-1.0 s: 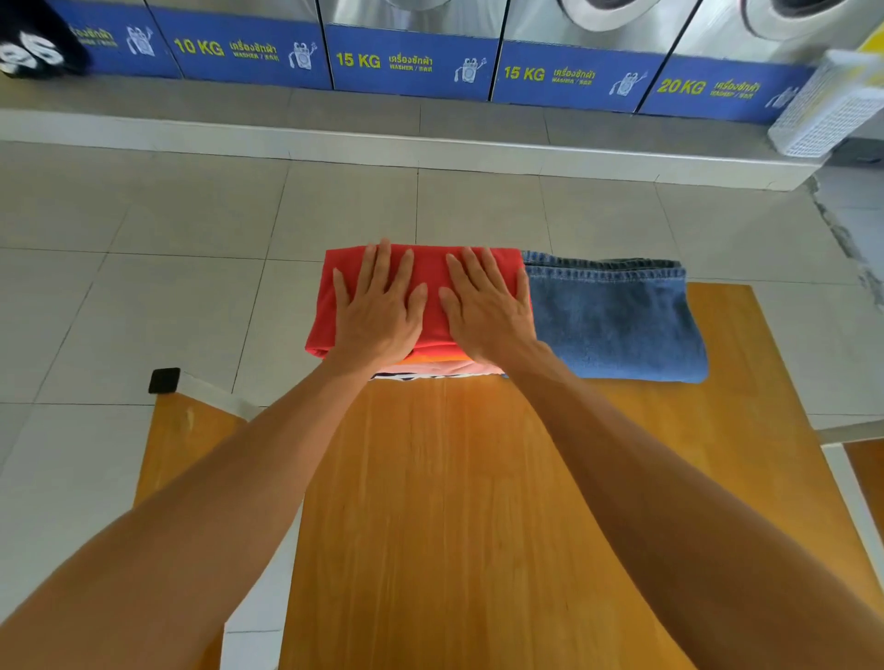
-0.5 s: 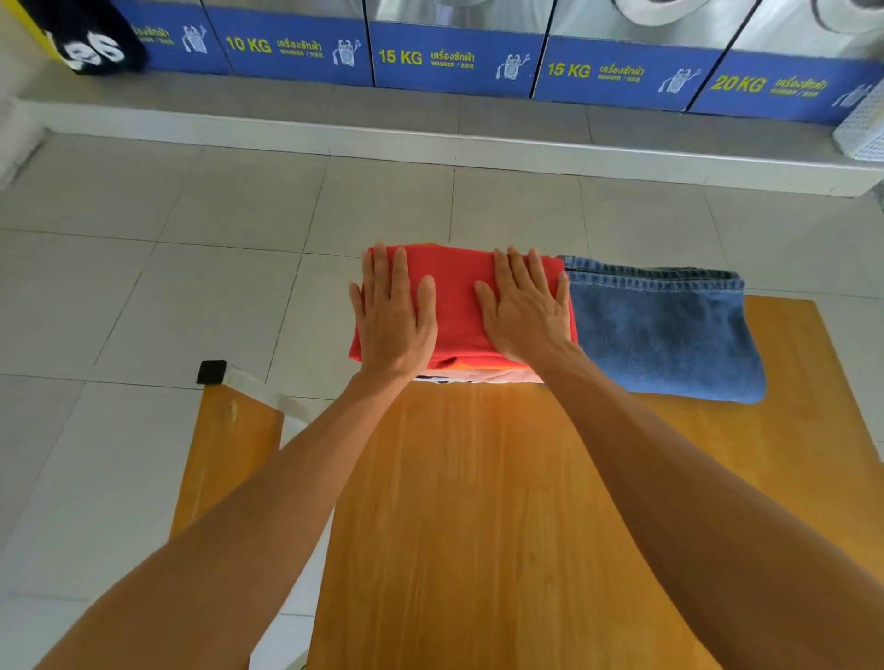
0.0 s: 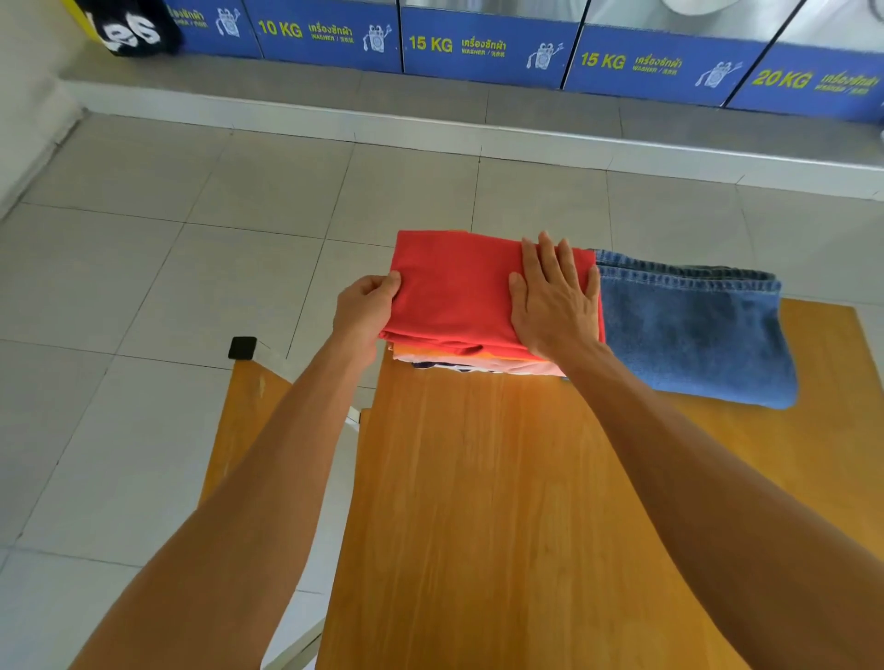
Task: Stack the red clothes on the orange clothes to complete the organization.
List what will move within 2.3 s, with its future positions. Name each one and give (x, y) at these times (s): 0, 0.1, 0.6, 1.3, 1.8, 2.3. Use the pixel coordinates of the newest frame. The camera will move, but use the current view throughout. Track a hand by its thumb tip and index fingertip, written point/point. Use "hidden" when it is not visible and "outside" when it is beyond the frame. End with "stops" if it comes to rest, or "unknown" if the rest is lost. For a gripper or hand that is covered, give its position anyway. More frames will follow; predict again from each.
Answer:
left hand: (395, 268)/(400, 285) (386, 268)/(390, 277) (402, 338)/(378, 325) (479, 273)/(456, 232) stops
right hand: (518, 273)/(532, 239) (518, 272)/(533, 240) (518, 270)/(531, 240) (505, 278)/(531, 242) stops

